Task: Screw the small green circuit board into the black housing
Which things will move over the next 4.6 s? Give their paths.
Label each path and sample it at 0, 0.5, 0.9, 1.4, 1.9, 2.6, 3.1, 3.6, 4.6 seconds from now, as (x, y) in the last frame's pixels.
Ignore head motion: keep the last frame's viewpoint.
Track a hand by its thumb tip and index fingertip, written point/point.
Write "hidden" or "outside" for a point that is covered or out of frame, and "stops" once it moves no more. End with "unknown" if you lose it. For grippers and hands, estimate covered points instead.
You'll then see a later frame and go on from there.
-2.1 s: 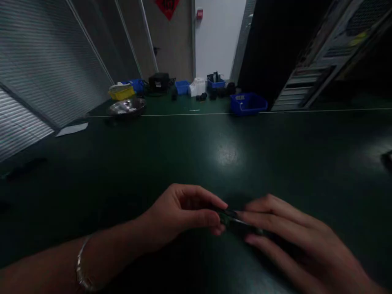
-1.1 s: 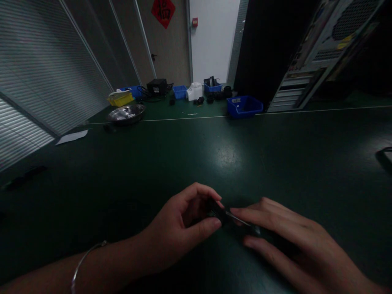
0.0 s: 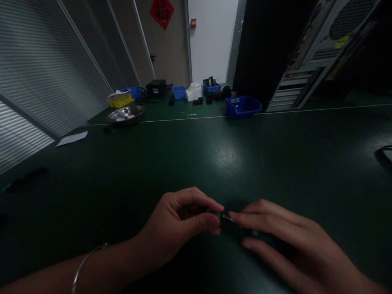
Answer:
small screwdriver with dark green handle: (254, 233) (262, 227) (264, 236) (270, 252) (297, 264) (297, 277) (287, 250) (266, 235) (263, 239)
black plastic housing: (220, 217) (217, 246) (220, 255) (222, 245) (232, 252) (235, 252) (223, 226) (219, 220) (216, 221)
small green circuit board: (218, 216) (229, 238) (238, 255) (240, 252) (246, 259) (246, 262) (224, 232) (219, 224) (219, 222)
left hand: (223, 222)/(223, 213) (234, 266)/(242, 252) outside/(229, 244) (236, 281)/(232, 235) outside/(235, 238) (250, 286)/(250, 255) (224, 245)/(237, 221) (221, 231)/(232, 210) (225, 230)/(236, 214)
right hand: (250, 243)/(226, 221) (256, 235)/(238, 213) (250, 245)/(241, 238) (250, 260)/(253, 261) (255, 268)/(282, 277) (248, 278)/(281, 288) (259, 253)/(267, 255) (256, 243)/(243, 232) (255, 247)/(234, 230)

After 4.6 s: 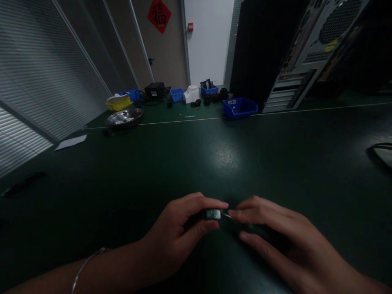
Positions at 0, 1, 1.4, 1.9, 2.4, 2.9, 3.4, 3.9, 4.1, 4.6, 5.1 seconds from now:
small screwdriver with dark green handle: (251, 229) (252, 231) (252, 225) (250, 226) (252, 229) (255, 231) (261, 221) (257, 221) (254, 229) (268, 221) (281, 248)
black plastic housing: (211, 215) (215, 211) (207, 201) (209, 203) (213, 211) (217, 215) (222, 239) (223, 240) (222, 246) (223, 231) (235, 249)
small green circuit board: (213, 215) (214, 213) (207, 208) (207, 208) (215, 211) (217, 216) (222, 231) (235, 235) (237, 235) (241, 225) (247, 251)
left hand: (218, 222)/(228, 208) (221, 220)/(223, 209) (213, 213)/(206, 194) (212, 215)/(219, 198) (210, 217)/(226, 204) (214, 219)/(230, 210) (218, 229)/(236, 235) (230, 257)/(233, 234) outside/(228, 232) (227, 253)/(230, 223) (253, 283)/(240, 231)
right hand: (245, 236)/(226, 222) (246, 239)/(227, 227) (247, 236)/(230, 217) (245, 237)/(225, 215) (247, 235)/(225, 217) (250, 238)/(225, 222) (252, 227)/(237, 210) (251, 231)/(232, 215) (252, 247)/(235, 235) (250, 236)/(246, 225) (256, 257)/(263, 257)

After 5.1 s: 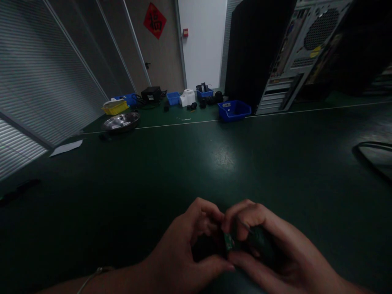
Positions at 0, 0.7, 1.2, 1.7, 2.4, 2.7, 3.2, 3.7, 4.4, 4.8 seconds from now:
small screwdriver with dark green handle: (256, 238) (256, 238) (254, 243) (257, 235) (246, 224) (239, 222) (239, 224) (240, 222) (242, 220) (241, 226)
black plastic housing: (220, 242) (219, 239) (219, 232) (216, 232) (207, 213) (205, 208) (206, 210) (202, 208) (211, 213) (201, 206)
small green circuit board: (228, 242) (228, 242) (228, 244) (219, 245) (206, 215) (206, 209) (207, 212) (204, 208) (213, 218) (203, 208)
left hand: (235, 270)/(225, 226) (239, 279)/(233, 232) (232, 246)/(242, 229) (224, 240)/(229, 222) (209, 213)/(213, 203) (203, 205)/(213, 200) (210, 217)/(219, 204) (211, 214)/(217, 200) (213, 224)/(217, 203) (209, 218)/(207, 200)
right hand: (237, 247)/(239, 245) (238, 253)/(239, 249) (235, 253)/(236, 249) (235, 247)/(239, 239) (244, 234)/(228, 211) (237, 233)/(217, 212) (236, 232)/(216, 214) (236, 230)/(218, 211) (239, 232)/(223, 205) (238, 236)/(218, 216)

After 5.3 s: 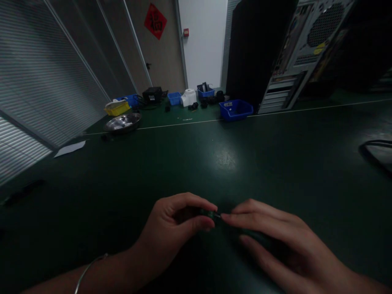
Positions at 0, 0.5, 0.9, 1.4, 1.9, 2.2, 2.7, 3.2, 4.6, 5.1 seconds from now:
small screwdriver with dark green handle: (247, 233) (252, 220) (250, 219) (245, 236) (262, 227) (263, 245) (263, 245) (268, 260) (264, 252) (259, 239)
black plastic housing: (208, 214) (220, 241) (222, 259) (220, 258) (224, 236) (224, 243) (224, 243) (225, 247) (224, 247) (221, 246)
small green circuit board: (209, 215) (218, 235) (227, 253) (229, 245) (235, 233) (234, 251) (233, 249) (236, 255) (227, 252) (222, 248)
left hand: (215, 223)/(215, 211) (224, 241)/(226, 236) (233, 273)/(241, 254) outside/(216, 245) (226, 260)/(226, 228) (244, 285)/(232, 229) (240, 283)/(232, 231) (242, 293)/(234, 239) (232, 258)/(247, 238) (224, 251)/(245, 232)
right hand: (247, 241)/(221, 224) (250, 230)/(232, 208) (245, 227)/(228, 204) (250, 258)/(230, 245) (245, 242)/(242, 228) (245, 256)/(242, 247) (247, 256)/(246, 250) (250, 258)/(242, 259) (246, 261)/(240, 258) (245, 248)/(243, 244)

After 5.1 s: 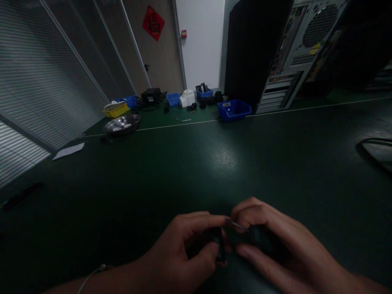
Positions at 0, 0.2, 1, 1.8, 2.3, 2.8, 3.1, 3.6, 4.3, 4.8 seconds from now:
small screwdriver with dark green handle: (255, 235) (255, 236) (253, 229) (245, 228) (245, 227) (246, 230) (246, 228) (246, 226) (246, 231) (247, 233)
black plastic housing: (219, 244) (219, 245) (215, 230) (209, 214) (208, 213) (208, 218) (207, 212) (210, 210) (205, 213) (208, 223)
small green circuit board: (219, 246) (219, 246) (216, 233) (208, 216) (211, 213) (209, 218) (208, 213) (205, 208) (209, 215) (211, 224)
left hand: (222, 249)/(242, 229) (222, 250)/(243, 232) (221, 239)/(220, 217) (213, 224)/(218, 206) (207, 217)/(220, 206) (218, 229)/(223, 217) (215, 220)/(219, 208) (203, 206)/(214, 198) (216, 225)/(207, 211) (219, 236)/(216, 223)
right hand: (242, 245)/(239, 241) (244, 245)/(239, 241) (247, 243)/(233, 228) (243, 237)/(219, 221) (241, 234)/(218, 219) (242, 237)/(220, 221) (240, 236)/(220, 218) (241, 237)/(219, 220) (242, 238)/(219, 228) (245, 244)/(222, 231)

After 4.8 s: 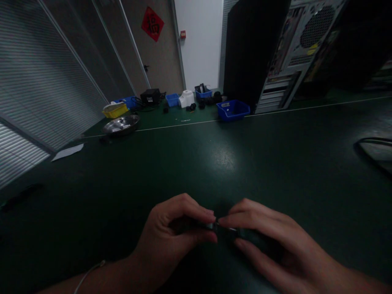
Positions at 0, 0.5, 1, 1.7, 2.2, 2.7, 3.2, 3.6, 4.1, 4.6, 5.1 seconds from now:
small screwdriver with dark green handle: (244, 234) (243, 230) (246, 224) (242, 234) (246, 227) (251, 220) (259, 215) (260, 219) (256, 226) (259, 234) (252, 232)
black plastic housing: (206, 225) (206, 219) (213, 249) (216, 258) (219, 235) (214, 224) (214, 209) (218, 217) (224, 225) (228, 228) (230, 236)
small green circuit board: (209, 225) (209, 220) (216, 229) (227, 243) (231, 236) (232, 226) (234, 221) (232, 224) (230, 237) hidden hidden
left hand: (217, 237)/(213, 224) (211, 221)/(209, 212) (225, 266)/(234, 254) outside/(217, 238) (222, 259)/(224, 226) (223, 248)/(217, 213) (214, 220)/(219, 200) (222, 237)/(211, 219) (228, 250)/(216, 233) (226, 248)/(223, 232) (222, 253)/(221, 236)
right hand: (241, 245)/(219, 233) (242, 239)/(222, 224) (242, 233)/(226, 214) (245, 254)/(225, 241) (237, 237)/(230, 240) (238, 230)/(228, 225) (241, 219)/(237, 221) (239, 224)/(242, 229) (235, 231)/(237, 236) (237, 237)/(240, 242) (236, 248)/(229, 237)

